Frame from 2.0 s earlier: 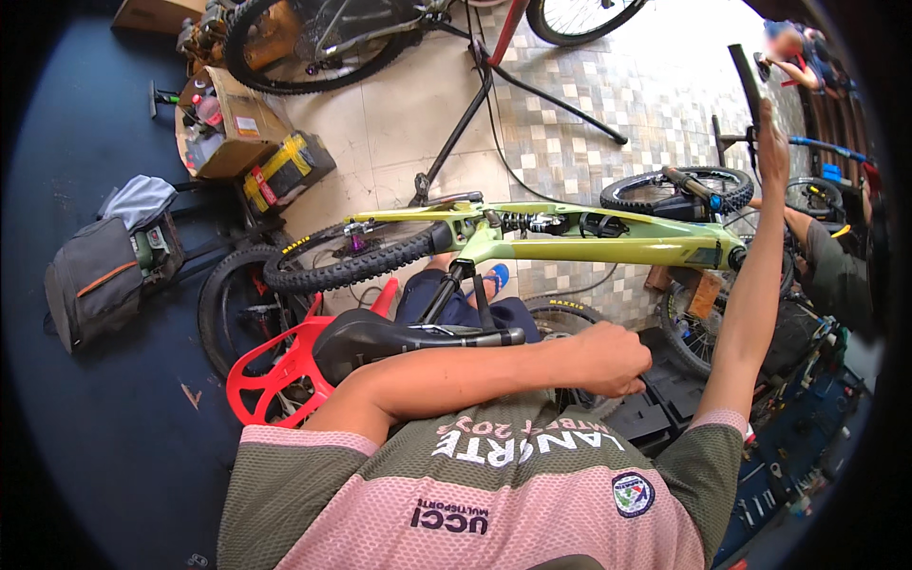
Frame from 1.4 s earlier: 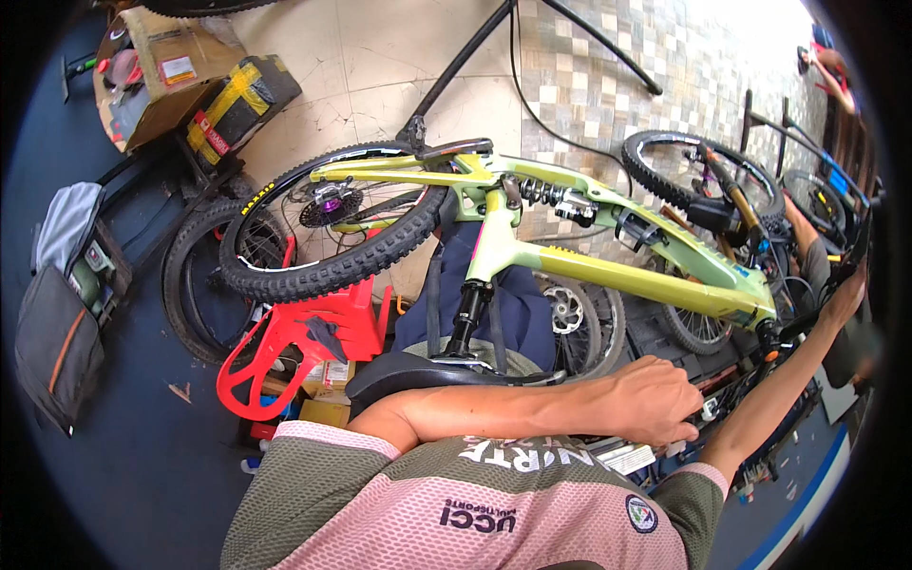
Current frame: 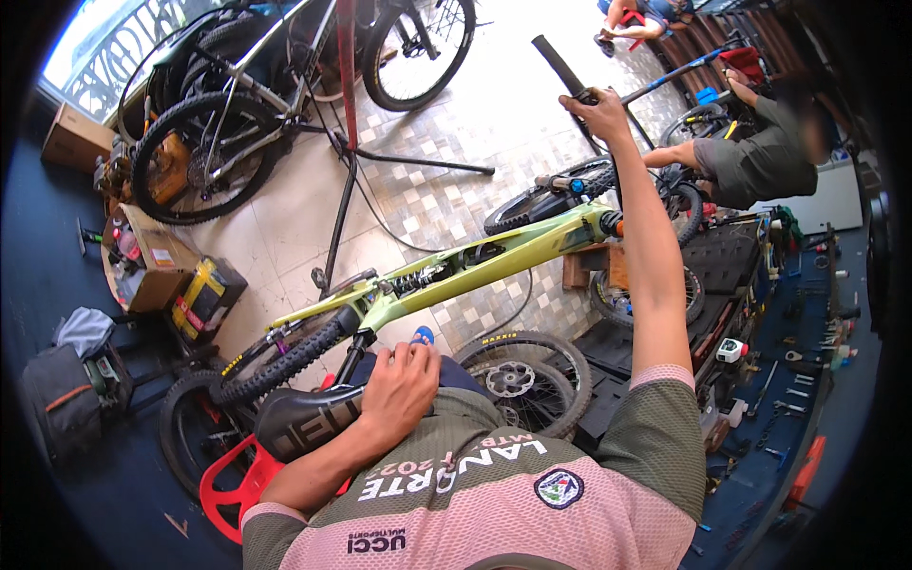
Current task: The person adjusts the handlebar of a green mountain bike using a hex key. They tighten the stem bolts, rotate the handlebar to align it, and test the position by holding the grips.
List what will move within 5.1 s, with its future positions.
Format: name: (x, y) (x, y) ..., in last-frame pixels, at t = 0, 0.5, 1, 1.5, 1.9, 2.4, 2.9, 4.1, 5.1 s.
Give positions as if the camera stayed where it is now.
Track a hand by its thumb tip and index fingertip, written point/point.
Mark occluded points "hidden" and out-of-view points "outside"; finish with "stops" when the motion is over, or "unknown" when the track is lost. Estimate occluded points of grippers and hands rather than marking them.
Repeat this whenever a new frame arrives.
green mountain bike: (463, 278) (474, 264) (466, 260) (479, 255) (495, 249) (492, 246) (475, 256) (460, 267) (437, 272)
left hand: (439, 376)/(438, 353) (414, 336)/(412, 324) (561, 115)/(560, 113) (573, 112)/(575, 112) (574, 110)/(573, 113) (572, 110)/(564, 110) (539, 87)/(530, 59) (504, 87)/(505, 49) (475, 80)/(487, 41)
right hand: (567, 95)/(583, 102) (605, 187)/(618, 184) (601, 196)/(610, 195) (598, 198)/(608, 199) (596, 198)/(606, 199) (597, 198)/(605, 197) (586, 185)/(602, 170) (588, 222)/(582, 220) (621, 218)/(599, 212)

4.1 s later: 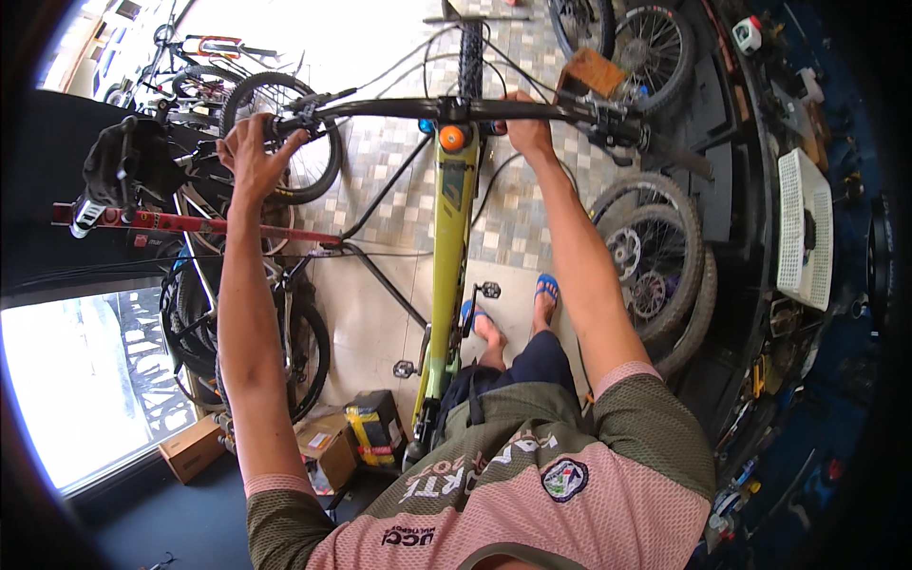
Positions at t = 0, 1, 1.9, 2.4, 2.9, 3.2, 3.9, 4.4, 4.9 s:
green mountain bike: (449, 264) (437, 289) (426, 285) (434, 275) (430, 279) (420, 287) (394, 327) stops
left hand: (301, 135)/(269, 116) (281, 163)/(255, 131) (286, 174)/(252, 146) (293, 170)/(262, 142) (301, 173)/(266, 141) (294, 162)/(251, 121) (418, 467)/(370, 453) (382, 427)/(358, 451) (359, 439)/(345, 441)
right hand: (501, 100)/(496, 105) (511, 66)/(490, 87) (484, 91)/(483, 123) (474, 139)/(473, 134) (488, 223)/(499, 201) (418, 145)/(433, 108) (375, 115)/(407, 85) (365, 108)/(395, 82) (363, 112)/(384, 82)

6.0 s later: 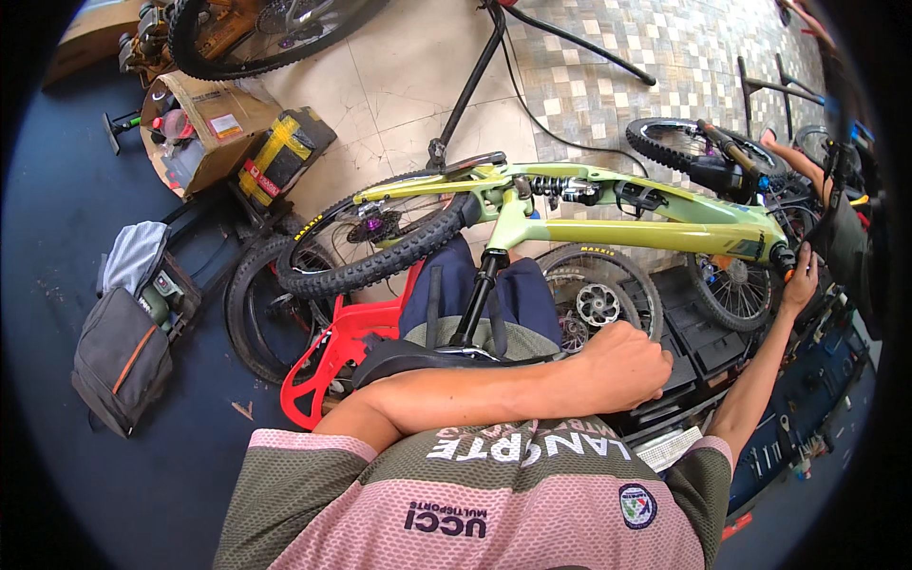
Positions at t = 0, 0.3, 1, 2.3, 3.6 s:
green mountain bike: (584, 232) (586, 228) (661, 293) (643, 298) (570, 235)
left hand: (657, 396)/(645, 366) (655, 388)/(645, 360) (571, 400)/(539, 377) (578, 393)/(561, 359) (705, 381)/(667, 375)
right hand: (805, 244)/(810, 245) (802, 241)/(808, 241) (796, 260)/(793, 257) (834, 162)/(841, 177) (844, 131)/(845, 144)

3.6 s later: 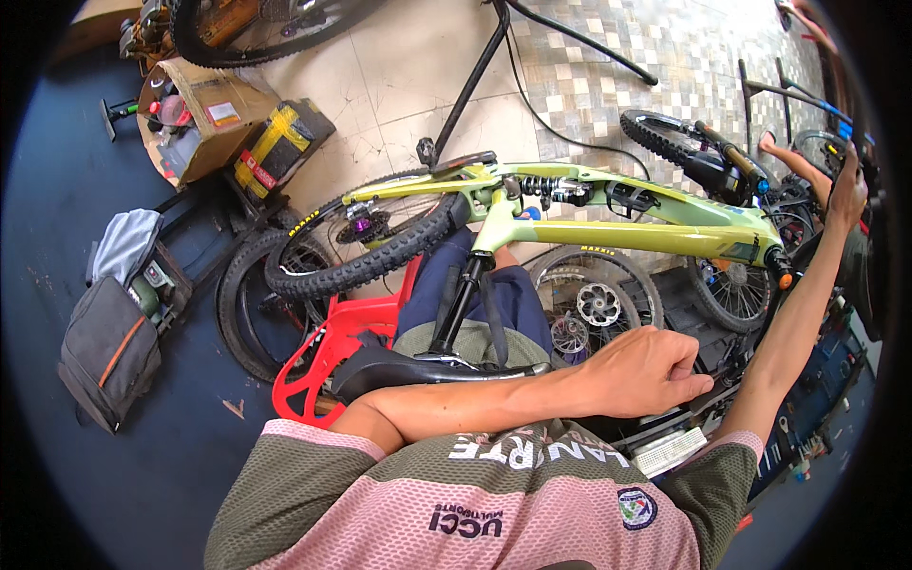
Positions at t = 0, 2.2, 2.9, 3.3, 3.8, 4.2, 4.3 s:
green mountain bike: (570, 232) hidden (580, 213) (580, 233) (580, 250) (582, 228) (581, 223)
left hand: (705, 385)/(666, 378) (644, 361)/(637, 345) (626, 344)/(621, 319) (636, 341)/(634, 333) (652, 324)/(645, 298) (636, 349)/(637, 335) (639, 357)/(640, 343)

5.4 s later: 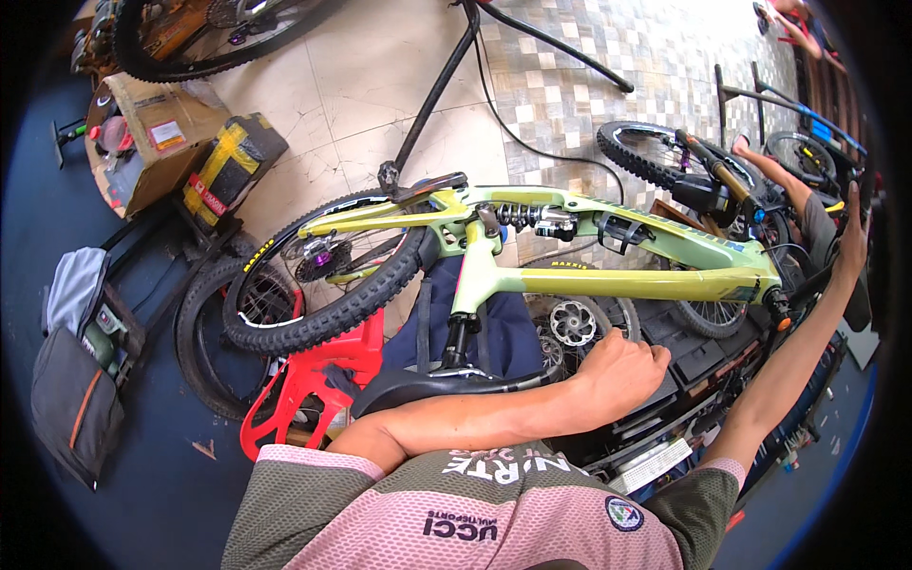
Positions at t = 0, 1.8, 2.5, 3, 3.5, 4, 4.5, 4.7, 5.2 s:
green mountain bike: (563, 281) hidden (567, 214) (567, 225) (572, 237) (565, 245) (574, 244) (574, 246) (568, 253)
left hand: (636, 375)/(646, 352) (613, 427)/(614, 404) (416, 372)/(408, 371) (419, 373)/(414, 361) (605, 478)/(588, 463) (651, 457)/(642, 437) (713, 453)/(679, 446) (716, 451)/(676, 445) (715, 445)/(679, 437)

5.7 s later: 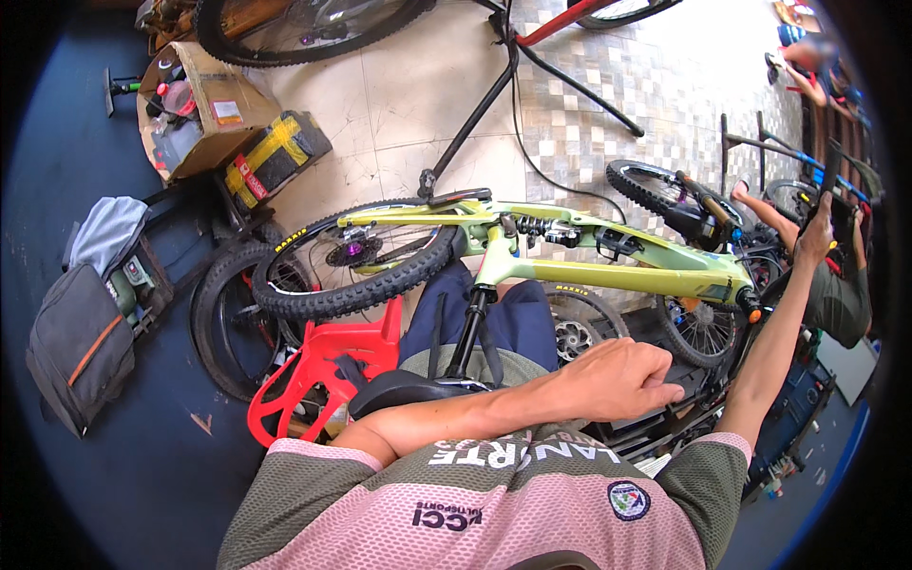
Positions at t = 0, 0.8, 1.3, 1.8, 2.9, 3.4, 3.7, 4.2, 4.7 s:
left hand: (675, 397)/(638, 390) (693, 406)/(661, 397) (683, 382)/(643, 374) (694, 389)/(656, 381) (684, 382)/(647, 373) (681, 375)/(648, 365) (678, 387)/(653, 375) (645, 397)/(637, 383) (629, 387)/(626, 367)
right hand: (824, 191)/(820, 194) (798, 170)/(796, 179) (822, 184)/(817, 198) (824, 187)/(818, 201) (824, 180)/(819, 194) (826, 183)/(822, 194) (816, 190)/(814, 200) (809, 221)/(802, 222) (812, 206)/(810, 212)

